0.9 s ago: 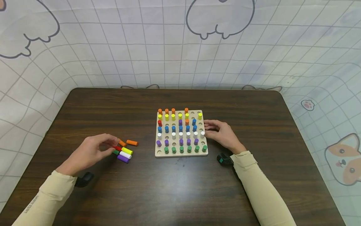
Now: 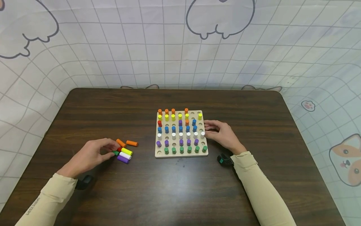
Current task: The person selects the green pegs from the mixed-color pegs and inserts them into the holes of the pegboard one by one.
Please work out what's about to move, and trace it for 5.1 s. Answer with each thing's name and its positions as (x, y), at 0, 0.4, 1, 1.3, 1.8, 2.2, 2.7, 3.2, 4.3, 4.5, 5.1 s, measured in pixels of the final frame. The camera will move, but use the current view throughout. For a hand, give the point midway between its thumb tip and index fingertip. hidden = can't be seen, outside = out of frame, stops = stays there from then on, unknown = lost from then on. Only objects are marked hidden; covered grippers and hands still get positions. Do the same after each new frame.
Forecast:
green wooden peg: (116, 153) (115, 153) (115, 154) (114, 155) (112, 156) (112, 155) (114, 153) (117, 152) (130, 149) (133, 149) (142, 151)
left hand: (118, 151) (118, 151) (117, 152) (117, 153) (117, 155) (117, 155) (117, 153) (121, 152) (133, 149) (136, 149) (143, 152)

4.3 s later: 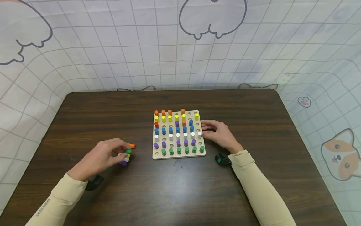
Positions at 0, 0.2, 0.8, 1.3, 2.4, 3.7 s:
green wooden peg: (127, 151) (130, 151) (139, 153) (145, 152) (155, 152) hidden
left hand: (130, 151) (133, 151) (141, 154) (147, 154) (156, 153) unknown

